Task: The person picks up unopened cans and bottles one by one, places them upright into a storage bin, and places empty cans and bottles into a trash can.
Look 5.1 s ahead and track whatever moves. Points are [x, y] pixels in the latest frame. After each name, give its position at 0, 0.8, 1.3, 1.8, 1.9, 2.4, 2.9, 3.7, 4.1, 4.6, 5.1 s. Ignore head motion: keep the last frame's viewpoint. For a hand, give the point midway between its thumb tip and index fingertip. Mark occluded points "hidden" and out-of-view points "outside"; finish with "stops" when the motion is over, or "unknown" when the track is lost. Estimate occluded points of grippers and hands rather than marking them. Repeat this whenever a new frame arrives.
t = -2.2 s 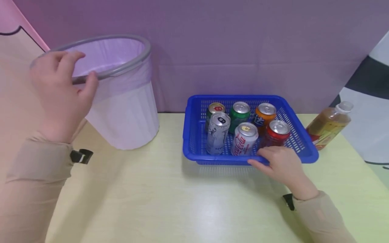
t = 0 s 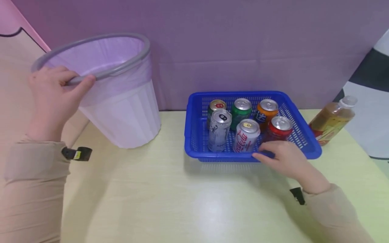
plastic bottle of amber tea: [332, 122] [332, 122] [332, 122] [332, 122] [332, 122] [332, 122] [331, 121] [329, 120] [327, 120] [328, 116] [328, 104]
right hand: [256, 156] [281, 129] [328, 100] [352, 95] [353, 96] [344, 105] [340, 108] unknown

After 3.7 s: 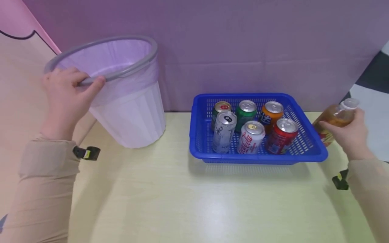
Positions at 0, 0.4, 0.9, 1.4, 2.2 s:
plastic bottle of amber tea: [335, 122] [333, 122] [334, 118] [334, 106] [333, 70]

